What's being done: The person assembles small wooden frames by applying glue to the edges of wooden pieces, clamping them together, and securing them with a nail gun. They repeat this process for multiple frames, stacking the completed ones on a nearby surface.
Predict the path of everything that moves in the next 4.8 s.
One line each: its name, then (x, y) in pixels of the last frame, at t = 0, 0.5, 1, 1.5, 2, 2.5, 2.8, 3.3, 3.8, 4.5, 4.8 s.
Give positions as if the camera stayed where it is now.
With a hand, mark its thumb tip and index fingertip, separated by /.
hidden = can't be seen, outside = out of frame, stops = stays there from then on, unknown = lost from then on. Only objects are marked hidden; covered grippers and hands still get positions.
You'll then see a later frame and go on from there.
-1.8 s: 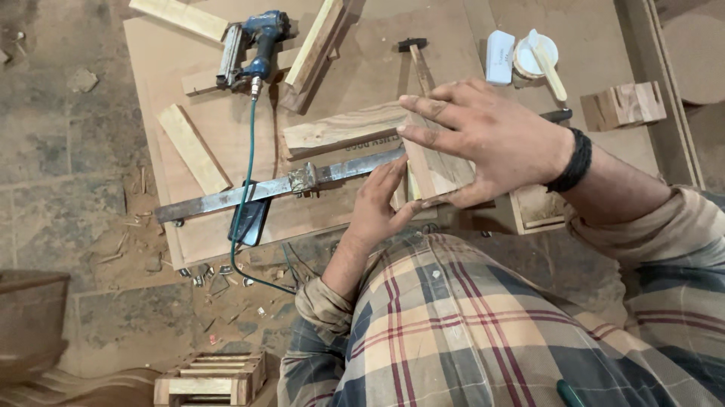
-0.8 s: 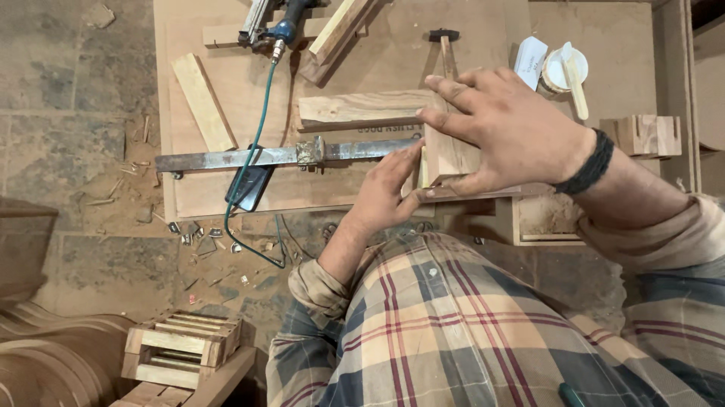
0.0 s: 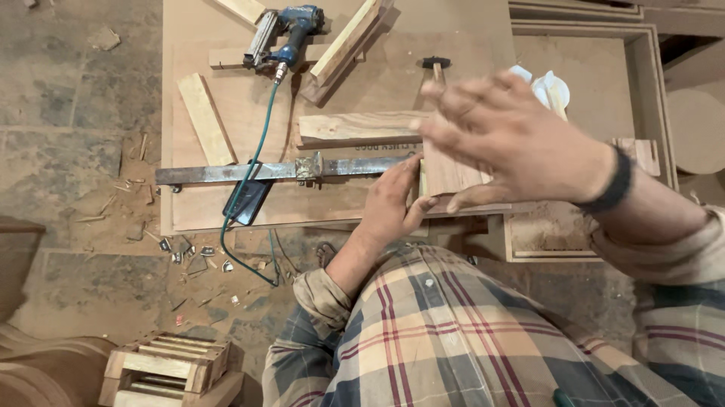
rectangular wooden frame: (447, 170) (450, 166) (448, 158) (443, 173) (449, 164) (453, 155) (453, 152) (452, 152) (460, 156) (469, 153) (465, 154)
wooden-handled hammer: (437, 75) (437, 75) (437, 75) (444, 68) (581, 77) (500, 163) (498, 162) (599, 43) (504, 166) (521, 180) (552, 142)
left hand: (439, 198)/(420, 153) (437, 197)/(419, 158) (429, 198)/(412, 159) (427, 204)/(407, 169) (436, 207)/(414, 161) (435, 200)/(417, 157) (439, 199)/(415, 157) (440, 198)/(415, 156) (438, 203)/(424, 157) stops
right hand: (441, 210)/(406, 119) (424, 186)/(382, 88) (464, 79)/(464, 73) (426, 92)/(443, 74) (572, 134)/(572, 98) (554, 187)/(532, 161) (569, 178)/(537, 158) (606, 146)/(597, 126) (563, 180)/(532, 151) (604, 199)/(588, 184) (590, 184)/(575, 159)

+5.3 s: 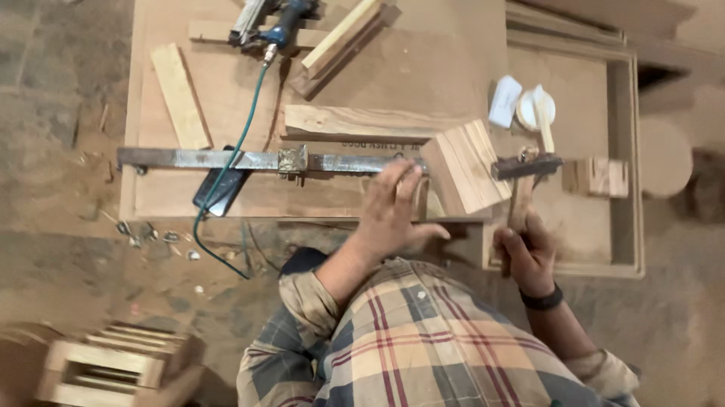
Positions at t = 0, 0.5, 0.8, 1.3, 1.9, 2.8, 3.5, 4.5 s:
rectangular wooden frame: (461, 171) (478, 186) (465, 187) (465, 184) (468, 178) (471, 174) (471, 160) (468, 160)
wooden-handled hammer: (520, 203) (471, 261) (473, 273) (442, 244) (433, 235) (459, 237) (517, 225) (526, 213)
left hand: (452, 234)/(421, 167) (450, 196)/(513, 152) (439, 189)/(503, 140) (438, 187)/(495, 133) (445, 186)/(499, 126) (451, 185)/(500, 120) (439, 173)/(498, 115) (441, 176)/(494, 94)
right hand: (506, 227)/(507, 214) (464, 267)/(452, 268) (466, 281)/(450, 276) (428, 256)/(416, 253) (422, 251)/(413, 249) (449, 251)/(436, 254) (518, 286)/(526, 268) (553, 276)/(568, 232)

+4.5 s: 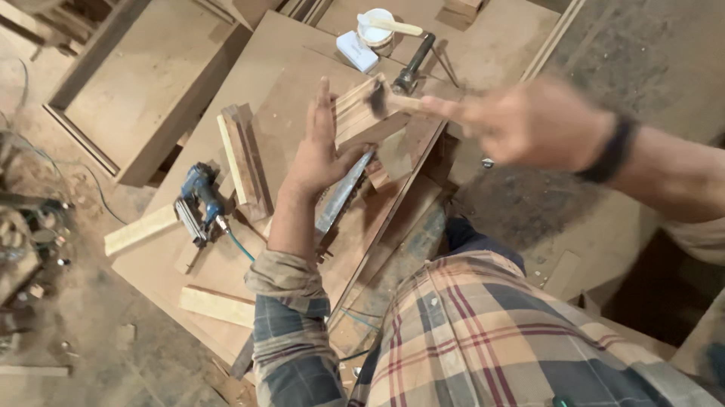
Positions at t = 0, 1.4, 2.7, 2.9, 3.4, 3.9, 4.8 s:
rectangular wooden frame: (365, 122) (385, 152) (365, 163) (352, 159) (355, 175) (354, 178) (358, 169)
wooden-handled hammer: (417, 105) (477, 74) stops
long metal bar clamp: (336, 201) (336, 201) (336, 201) (336, 201) (336, 201) (356, 174) (326, 165)
left hand: (368, 148)/(319, 79) (406, 189)/(363, 155) (367, 196)/(344, 159) (358, 197)/(331, 168) (368, 194)/(342, 168) (371, 194)/(351, 162) (382, 171)/(356, 144)
right hand: (473, 112)/(432, 90) (439, 115)/(422, 63) (397, 148)/(358, 131) (381, 140)/(341, 127) (445, 89)/(444, 95) (449, 94)/(447, 103) (428, 80)/(425, 67)

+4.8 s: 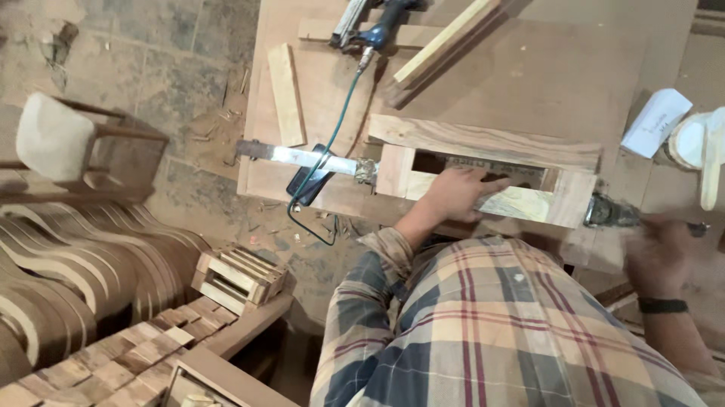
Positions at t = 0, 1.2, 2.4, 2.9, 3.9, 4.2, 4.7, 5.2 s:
brown wooden slat with pale block: (442, 49) (442, 49) (442, 49) (442, 49) (442, 49) (442, 49) (454, 35) (450, 201)
long metal bar clamp: (473, 171) (463, 186) stops
left hand: (488, 216)/(513, 179) (378, 173)/(393, 178) (405, 197)/(408, 142) (398, 194)/(412, 140) (394, 193)/(398, 135) (397, 196)/(400, 135) (413, 58)/(403, 54) (371, 189)/(376, 183)
right hand: (629, 230)/(648, 222) (542, 207)/(555, 175) (531, 216)/(547, 176) (535, 218)/(541, 182) (531, 219)/(564, 166) (538, 221)/(566, 165) (608, 168)/(643, 129) (586, 297)/(571, 243)

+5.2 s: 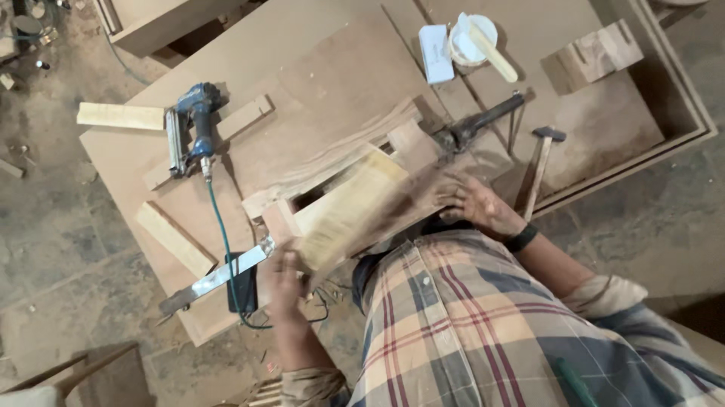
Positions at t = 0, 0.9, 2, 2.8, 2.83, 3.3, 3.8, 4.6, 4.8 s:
brown wooden slat with pale block: (357, 215) (378, 217) (373, 217) (386, 210) (386, 208) (390, 209) (381, 216) hidden hidden
left hand: (290, 256)/(294, 247) (324, 244)/(314, 231) (326, 251)/(314, 241) (351, 253)/(308, 225) (352, 249)/(313, 216) (359, 235)/(331, 190) (370, 232)/(327, 189) (336, 236)/(311, 199) (334, 239)/(314, 202)
right hand: (485, 208)/(448, 178) (437, 195)/(438, 186) (426, 188)/(431, 178) (431, 198)/(442, 177) (431, 198)/(443, 177) (434, 198)/(462, 157) (420, 200)/(393, 155) (426, 195)/(401, 157) (424, 187)/(402, 157)

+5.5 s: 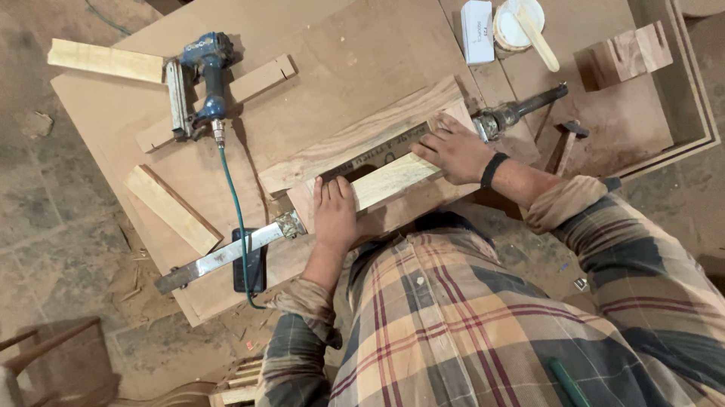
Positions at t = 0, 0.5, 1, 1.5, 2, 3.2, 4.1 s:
rectangular wooden frame: (385, 173) (384, 175) (390, 166) (384, 159) (365, 176) (359, 184) (365, 186)
long metal bar clamp: (367, 184) (367, 184) (367, 184) (367, 184) (388, 179) (401, 167) hidden
left hand: (353, 208)/(339, 175) (391, 201)/(362, 175) (394, 201)/(361, 165) (402, 192)/(385, 148) (422, 185)/(404, 139) (418, 188)/(400, 144) (423, 187)/(401, 144)
right hand: (445, 162)/(415, 147) (439, 182)/(415, 155) (437, 179)/(407, 148) (490, 158)/(511, 132) (526, 141)/(534, 125) (538, 80)/(536, 65) unknown

